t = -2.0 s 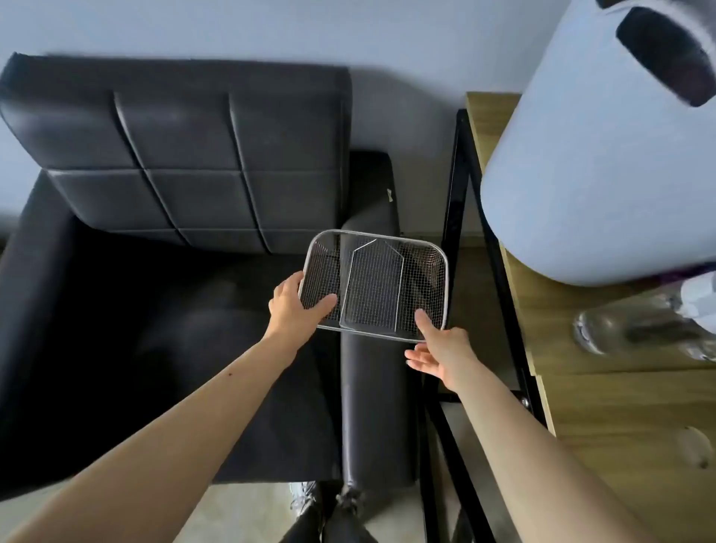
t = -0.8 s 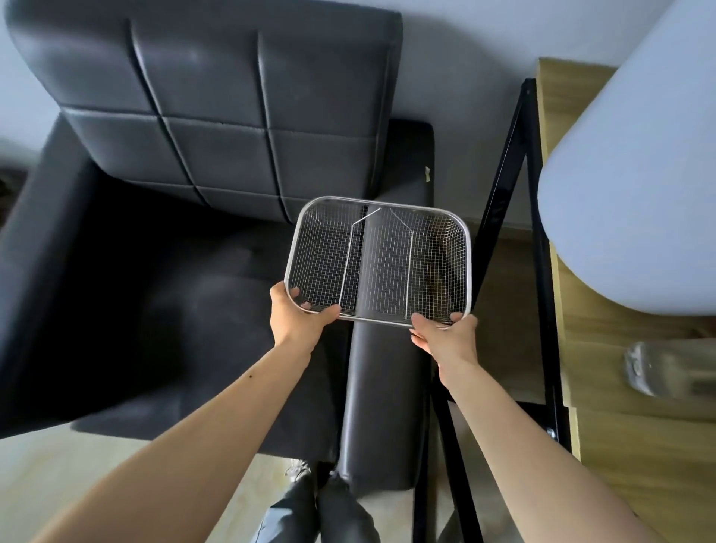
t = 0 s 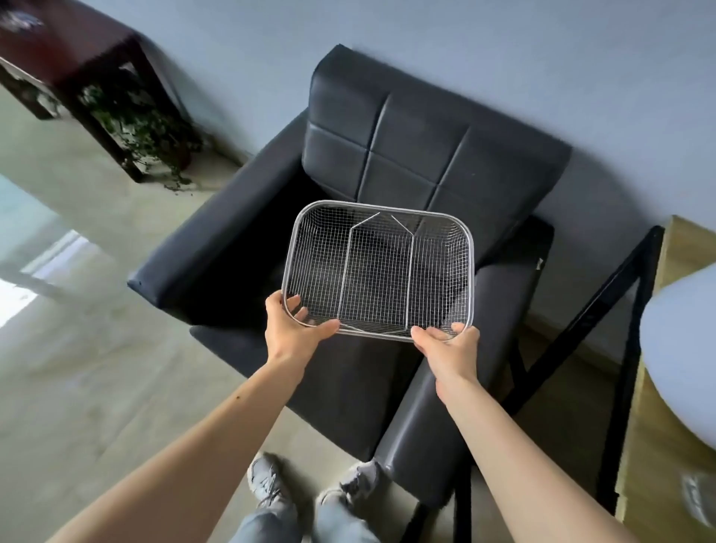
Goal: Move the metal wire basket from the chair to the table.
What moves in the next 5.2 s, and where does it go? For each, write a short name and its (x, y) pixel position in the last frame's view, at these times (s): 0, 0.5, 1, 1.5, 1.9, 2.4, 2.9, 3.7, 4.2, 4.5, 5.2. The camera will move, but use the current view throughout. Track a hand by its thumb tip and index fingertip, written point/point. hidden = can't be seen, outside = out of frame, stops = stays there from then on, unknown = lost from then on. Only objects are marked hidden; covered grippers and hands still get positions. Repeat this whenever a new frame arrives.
metal wire basket: (378, 271) (241, 264) (107, 243) (34, 196) outside outside outside outside outside outside outside
left hand: (338, 322)/(290, 291) (198, 326)/(154, 307) (80, 309)/(29, 303) (16, 259)/outside outside outside outside outside outside outside outside
right hand: (412, 328)/(446, 324) (281, 319)/(325, 304) (173, 283)/(214, 262) (108, 231)/(150, 209) (47, 204)/(86, 188) outside/(27, 131) outside outside outside outside outside

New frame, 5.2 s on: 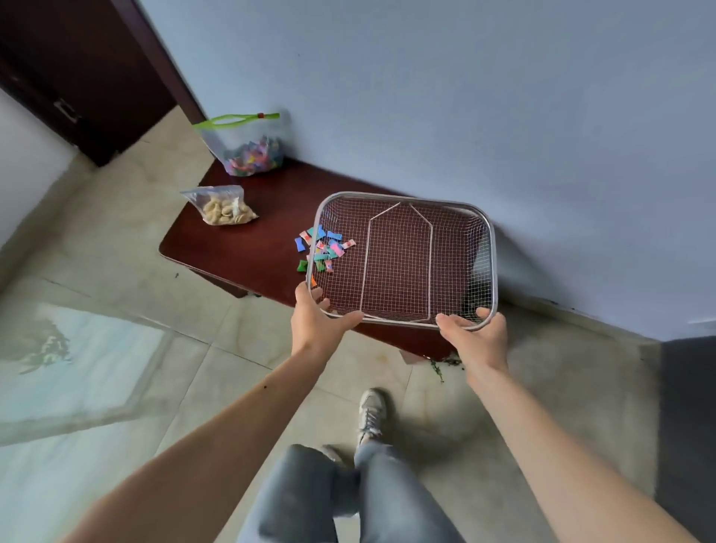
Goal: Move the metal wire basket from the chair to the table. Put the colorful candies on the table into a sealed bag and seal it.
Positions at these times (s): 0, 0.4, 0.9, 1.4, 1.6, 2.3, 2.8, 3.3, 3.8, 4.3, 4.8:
metal wire basket: (401, 260) (397, 237) (415, 236) (424, 246) stops
clear candy bag with green zipper: (244, 146) (244, 146) (244, 146) (244, 146) (244, 146) (244, 146) (244, 146) (244, 146) (244, 146) (260, 150) (258, 153)
left hand: (361, 312)/(315, 282) (343, 262)/(315, 228) (359, 237)/(347, 201) (368, 233)/(373, 213) (367, 233)/(374, 213) (362, 229)/(360, 207) (322, 220)/(320, 201) (289, 219)/(285, 203) (246, 148)/(245, 144) (224, 119)/(223, 113) (221, 119)/(224, 118)
right hand: (437, 318)/(474, 312) (412, 292)/(447, 299) (406, 283)/(432, 301) (412, 281)/(432, 299) (410, 280)/(429, 298) (402, 279)/(419, 301) (351, 262)/(371, 274) (313, 237)/(332, 240) (273, 162)/(289, 160) (265, 127)/(276, 115) (272, 126)/(272, 128)

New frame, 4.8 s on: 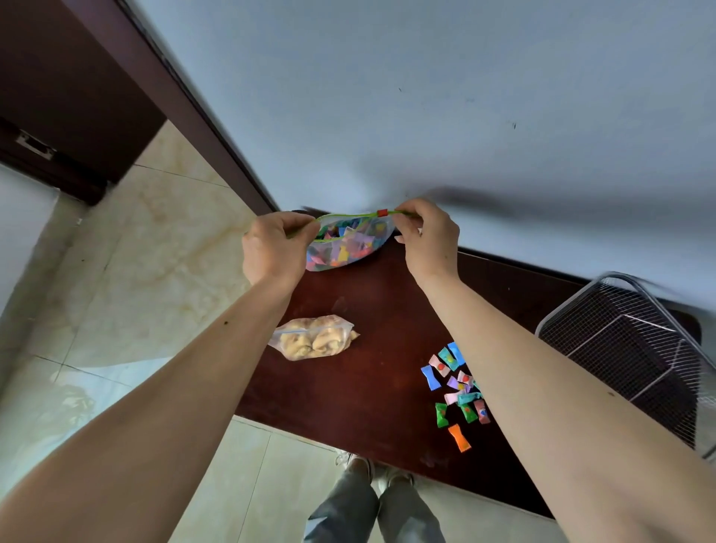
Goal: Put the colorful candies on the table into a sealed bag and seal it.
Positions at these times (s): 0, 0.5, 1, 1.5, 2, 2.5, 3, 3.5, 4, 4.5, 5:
clear candy bag with green zipper: (349, 237) (417, 262) (458, 288) (457, 290) (468, 289) (471, 292) (469, 293) (467, 294) (459, 290) (449, 286) (453, 288)
large handful of colorful wrapped candies: (452, 375) (452, 375) (452, 375) (452, 375) (452, 375) (443, 360) (460, 354) (517, 348) (537, 279) (510, 251) (502, 260)
left hand: (314, 222)/(318, 218) (404, 235)/(400, 227) (443, 277)/(437, 263) (433, 279)/(430, 277) (442, 283)/(445, 278) (451, 287)/(451, 282) (450, 289)/(451, 285) (445, 292)/(448, 277) (440, 296)/(463, 272) (449, 300)/(455, 259) (452, 299)/(456, 259)
right hand: (396, 217)/(394, 219) (488, 247)/(487, 248) (529, 282)/(535, 271) (527, 292)/(543, 270) (473, 360)/(507, 336) (417, 380)/(441, 345) (451, 341)/(457, 344) (537, 335)/(524, 342) (563, 266)/(551, 278) (533, 239)/(525, 254) (514, 254)/(510, 269)

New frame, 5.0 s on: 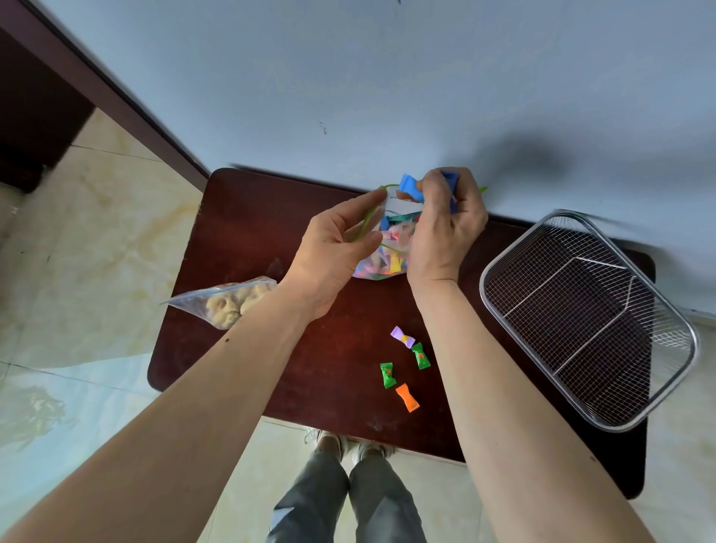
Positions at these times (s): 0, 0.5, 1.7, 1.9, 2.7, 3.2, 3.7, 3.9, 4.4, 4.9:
clear candy bag with green zipper: (389, 237) (392, 239) (418, 240) (418, 244) (419, 243) (420, 245) (419, 244) (420, 244) (417, 245) (407, 248)
small handful of orange, green and purple candies: (404, 366) (404, 366) (404, 366) (404, 366) (396, 352) (412, 366) (415, 382) (421, 386) (450, 355) (439, 266)
left hand: (374, 241)/(377, 196) (374, 243)/(380, 200) (388, 247)/(387, 205) (389, 253)/(388, 210) (390, 249)/(390, 207) (392, 251)/(392, 209) (390, 249)/(391, 210) (390, 251)/(392, 210) (391, 251)/(391, 212) (387, 255)/(393, 212)
right hand: (428, 176)/(425, 193) (429, 179)/(415, 185) (386, 363)/(428, 333) (365, 374)/(413, 337) (376, 325)/(400, 340) (433, 312)/(417, 342) (399, 355)/(417, 362) (399, 368)/(416, 365) (425, 304)/(434, 314) (421, 211)/(432, 214)

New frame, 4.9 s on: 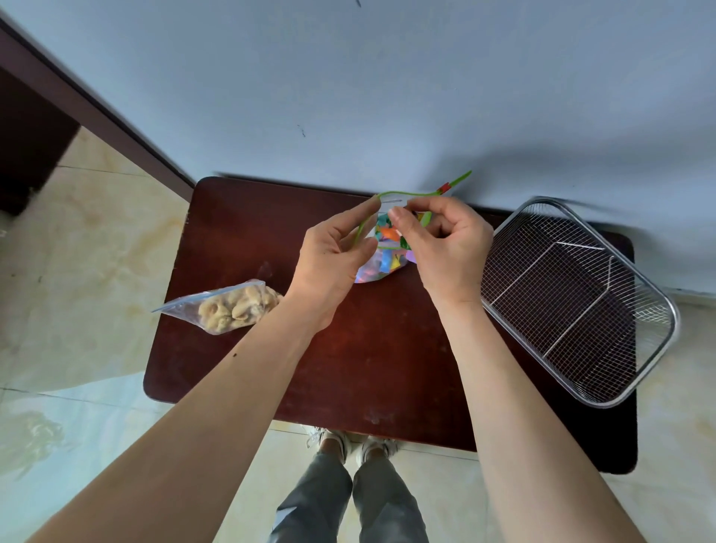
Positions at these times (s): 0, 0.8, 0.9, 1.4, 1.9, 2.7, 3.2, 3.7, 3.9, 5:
clear candy bag with green zipper: (389, 240) (388, 239) (388, 239) (388, 236) (379, 238) (383, 249) (386, 246) (383, 245) (381, 248) (563, 249)
small handful of orange, green and purple candies: (405, 242) (412, 180) (413, 183) (387, 220) hidden hidden hidden hidden hidden hidden
left hand: (370, 248)/(373, 206) (371, 244)/(374, 202) (371, 242)/(375, 202) (365, 239)/(369, 204) (330, 220)/(346, 203) (419, 215)/(425, 201) (372, 212)/(376, 209) (324, 219)/(322, 211) (332, 244)/(333, 232) (586, 198)/(589, 207)
right hand: (398, 202)/(409, 204) (442, 143)/(416, 179) (441, 144)/(414, 183) (421, 158)/(404, 181) (425, 216)/(423, 196) (428, 226)/(428, 205) (443, 230)/(467, 212) (434, 241)/(450, 210) (432, 257)/(438, 235) (690, 280)/(681, 281)

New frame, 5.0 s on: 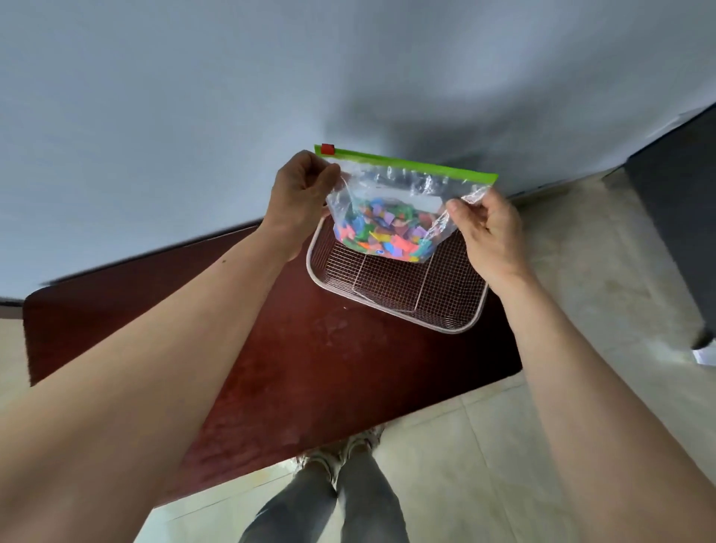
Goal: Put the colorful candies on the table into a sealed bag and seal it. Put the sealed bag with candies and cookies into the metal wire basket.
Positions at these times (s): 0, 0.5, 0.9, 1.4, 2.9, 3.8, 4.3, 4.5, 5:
clear candy bag with green zipper: (392, 209) (409, 225) (410, 227) (418, 222) stops
small clear bag of cookies: outside outside outside outside outside (86, 382) (332, 290) (380, 279) (404, 281)
left hand: (337, 174)/(335, 182) (365, 191)/(363, 196) (359, 213)/(347, 207) (295, 267)/(284, 252) (36, 438)/(35, 429) (143, 316)/(147, 321) (306, 240)/(308, 245) (342, 235)/(344, 240) (362, 243)/(363, 245)
right hand: (450, 203)/(453, 205) (456, 227)/(471, 218) (446, 249)/(490, 221) (387, 292)/(438, 273) (98, 378)/(101, 375) (237, 287)/(242, 293) (400, 248)/(403, 255) (430, 252)/(428, 260) (439, 268)/(437, 274)

